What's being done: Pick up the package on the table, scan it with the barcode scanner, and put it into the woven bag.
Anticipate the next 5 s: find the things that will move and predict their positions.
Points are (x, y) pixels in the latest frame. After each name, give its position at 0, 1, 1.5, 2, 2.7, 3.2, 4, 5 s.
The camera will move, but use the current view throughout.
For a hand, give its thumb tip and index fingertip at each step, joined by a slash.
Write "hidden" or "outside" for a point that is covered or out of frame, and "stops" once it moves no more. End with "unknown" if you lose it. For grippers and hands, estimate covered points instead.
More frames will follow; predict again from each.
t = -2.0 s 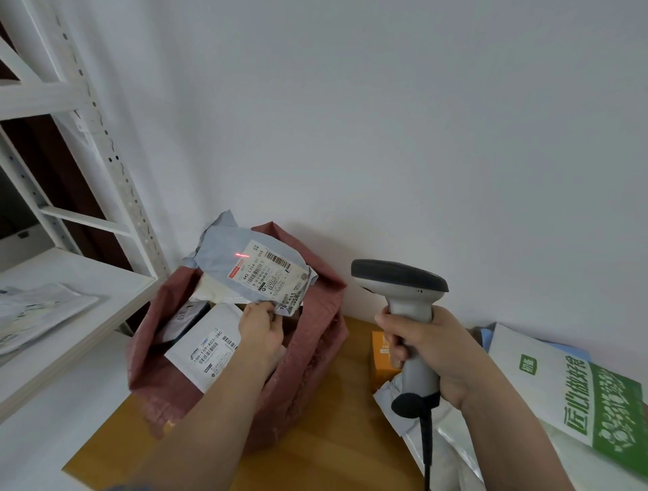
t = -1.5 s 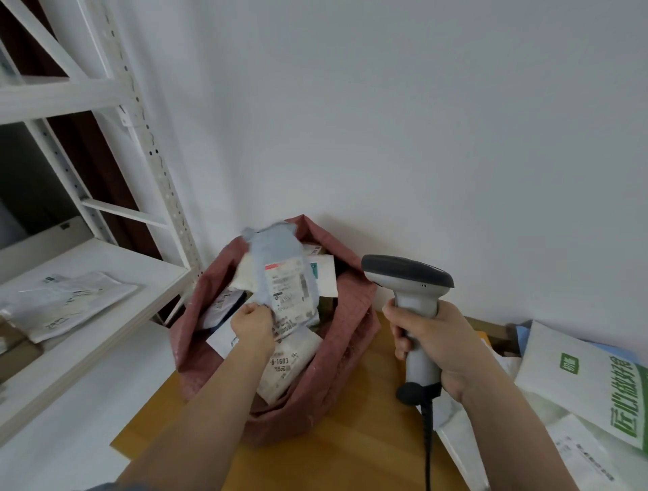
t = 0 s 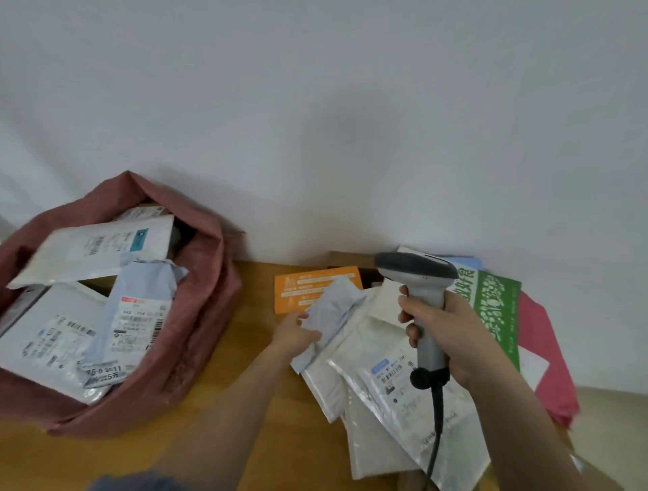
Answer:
gray barcode scanner: (425, 299) (401, 314) (366, 300) (331, 276) (327, 287) (300, 298) (285, 300) (255, 282)
narrow gray mailer with red-bordered label: (328, 318) (319, 348) (277, 327) (228, 314) (231, 282) (217, 276) (206, 280) (117, 235)
small white padded envelope: (329, 380) (329, 380) (295, 355) outside stops
left hand: (321, 334)/(308, 316) (332, 370)/(308, 337) (281, 324)/(277, 320) (226, 298)/(236, 303) (220, 287)/(229, 279) (207, 282)/(194, 271) (184, 284)/(164, 271) (132, 260)/(130, 247)
right hand: (399, 299)/(397, 295) (379, 318)/(377, 315) (342, 304)/(340, 304) (300, 279)/(305, 284) (295, 290)/(300, 289) (270, 298)/(283, 319) (264, 310)/(273, 339) (229, 289)/(240, 305)

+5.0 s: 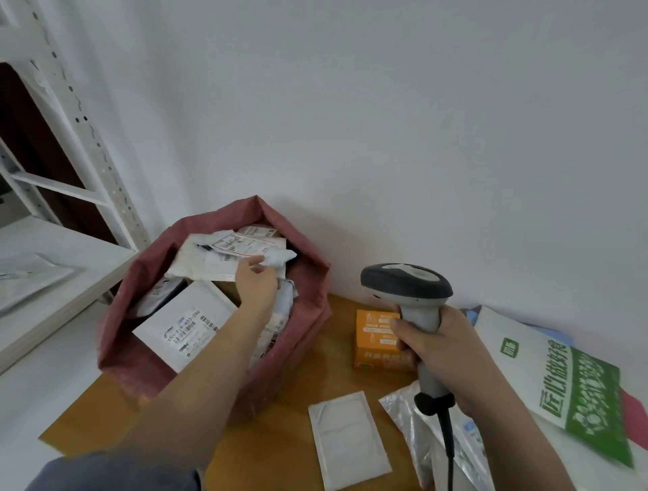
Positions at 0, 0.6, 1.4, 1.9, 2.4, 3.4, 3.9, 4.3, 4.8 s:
gray barcode scanner: (418, 314) (433, 359) (453, 389) (450, 379) (439, 361) (416, 354) (414, 362) (419, 370) (378, 367)
small white padded envelope: (348, 439) (348, 439) (344, 415) (347, 355) (326, 327) (313, 315) (310, 327) (305, 330) (270, 331)
left hand: (267, 272)/(265, 261) (344, 390)/(336, 384) (346, 440)/(346, 423) (346, 380)/(342, 362) (334, 354)/(329, 337) (291, 338)/(291, 330) (293, 348)/(289, 340) (291, 350)/(285, 342) (252, 354)/(247, 348)
right hand: (392, 316)/(400, 332) (412, 362)/(417, 375) (436, 390)/(438, 402) (428, 381)/(433, 388) (412, 359)/(416, 368) (388, 356)/(395, 365) (387, 366)/(400, 376) (393, 371)/(404, 382) (353, 372)/(361, 376)

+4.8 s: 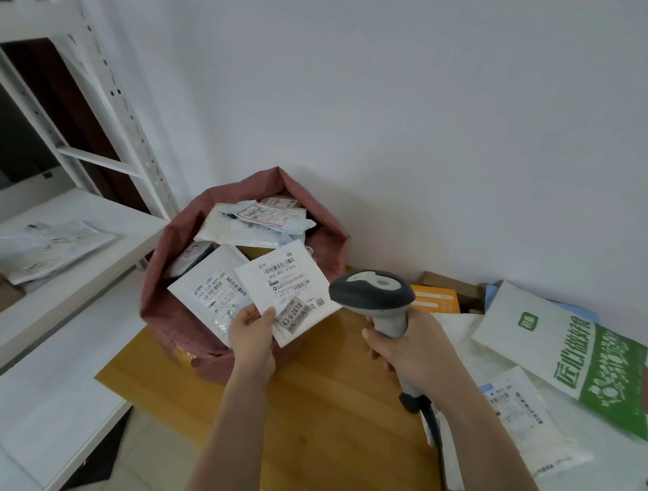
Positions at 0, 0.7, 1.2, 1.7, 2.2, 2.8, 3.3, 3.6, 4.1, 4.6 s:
gray barcode scanner: (387, 321) (323, 312) (334, 320) (378, 323) (484, 312) (523, 324) (538, 329) (548, 340) (501, 333) (426, 321)
small white padded envelope: (289, 292) (214, 290) (215, 281) (199, 296) stops
cream plastic mailer with blue-marked label: (526, 423) (526, 423) (526, 423) (526, 423) (526, 423) (526, 423) (507, 410) (502, 391) (428, 318) (359, 273)
left hand: (272, 310)/(267, 304) (193, 314)/(188, 310) (208, 316)/(181, 318) (258, 301)/(257, 288) (370, 306)/(379, 299) (473, 357)/(451, 342) (502, 404)/(482, 385) (485, 380)/(472, 372) (393, 299)/(397, 295) (333, 247)/(335, 246)
right hand: (362, 324)/(370, 329) (299, 317)/(309, 322) (309, 325)/(318, 329) (354, 325)/(363, 334) (457, 311)/(464, 321) (501, 325)/(505, 325) (516, 328)/(519, 329) (523, 337)/(527, 338) (477, 334)/(481, 340) (404, 321)/(419, 324)

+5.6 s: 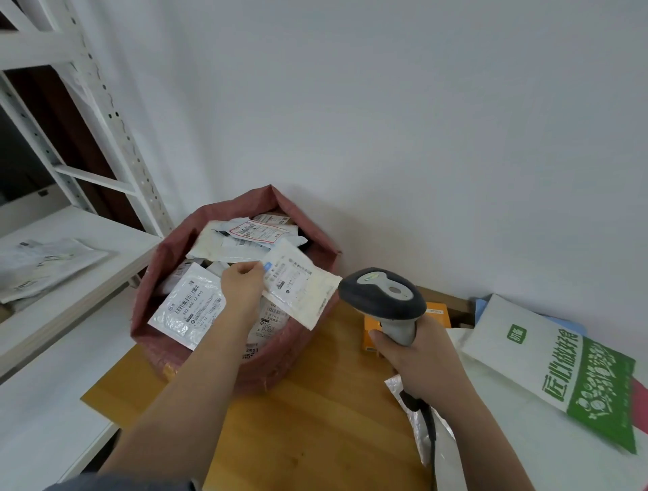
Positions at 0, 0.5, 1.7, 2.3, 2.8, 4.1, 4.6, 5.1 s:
gray barcode scanner: (396, 324) (350, 326) (424, 370) (395, 376) (397, 380) (591, 448) outside outside
cream plastic mailer with blue-marked label: (298, 282) (220, 287) (237, 329) (242, 332) stops
green and white printed mailer: (555, 364) (555, 364) (555, 364) (555, 364) (555, 364) (555, 364) (555, 364) (538, 355)
left hand: (261, 266)/(264, 265) (194, 298)/(177, 301) (250, 342)/(244, 349) (256, 351)/(261, 333) (252, 352)/(244, 360) (437, 420)/(434, 397) (524, 425)/(529, 402) (526, 389)/(529, 371)
right hand: (369, 328)/(384, 331) (326, 331)/(338, 336) (396, 371)/(408, 384) (369, 381)/(381, 383) (370, 386)/(382, 392) (559, 451)/(569, 467) (638, 477)/outside outside

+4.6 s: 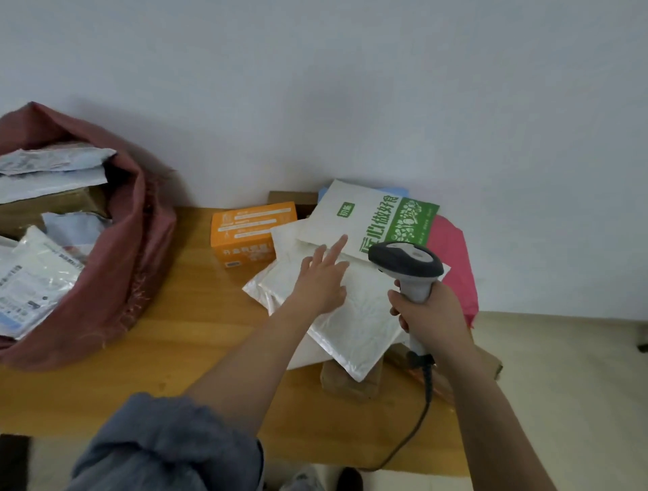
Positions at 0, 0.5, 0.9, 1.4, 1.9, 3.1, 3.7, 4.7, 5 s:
gray barcode scanner: (414, 286) (448, 276) (382, 242) (192, 220) outside outside outside (171, 321) (190, 342)
green and white printed mailer: (371, 221) (357, 223) (254, 176) (147, 177) (136, 198) (5, 206) outside outside outside
left hand: (344, 284)/(350, 264) (340, 254)/(344, 238) (221, 194)/(227, 203) (78, 187)/(85, 183) (58, 198)/(72, 193) outside (9, 250)/outside (70, 266)/(53, 242) (70, 281)/(55, 257)
right hand: (393, 292)/(398, 300) (415, 284)/(420, 287) (356, 255)/(362, 262) (245, 238)/(260, 253) (169, 218)/(183, 228) (46, 238)/(75, 245) (95, 259)/(108, 263) (190, 350)/(221, 304) (209, 365)/(233, 326)

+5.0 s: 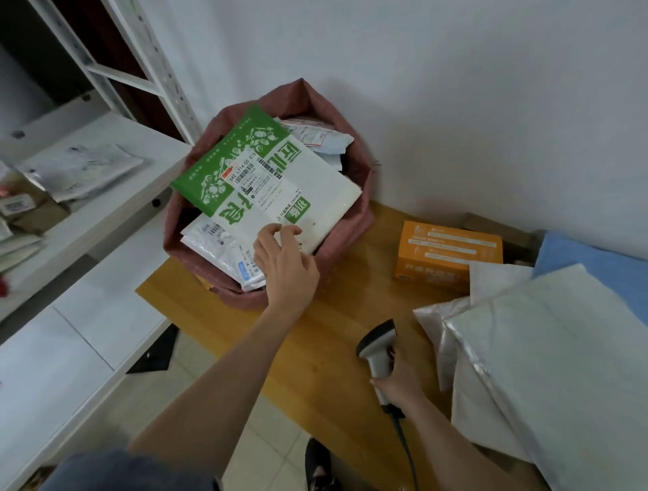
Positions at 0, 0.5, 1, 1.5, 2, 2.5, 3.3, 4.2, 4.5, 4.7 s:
gray barcode scanner: (379, 361) (368, 365) (288, 291) stops
red woven bag: (268, 195) (268, 195) (268, 195) (251, 194) (259, 196) (259, 189) (259, 131) (269, 154) (275, 176) (267, 179)
green and white printed mailer: (265, 184) (229, 175) (136, 154) (190, 134) (136, 85) (92, 29) stops
left hand: (300, 259)/(297, 233) (310, 241)/(310, 216) (296, 204)/(305, 169) (304, 206)/(311, 177) (246, 123)/(246, 107) (204, 123)/(208, 120) outside (166, 13)/(178, 19) (179, 79)/(168, 75) (216, 72)/(215, 54)
right hand: (369, 378)/(394, 346) (393, 365)/(390, 367) (343, 273)/(361, 276) (358, 202)/(350, 210) (338, 178)/(364, 173) (341, 140)/(322, 142) outside (398, 38)/outside (369, 122)/(397, 117) (353, 138)/(410, 125)

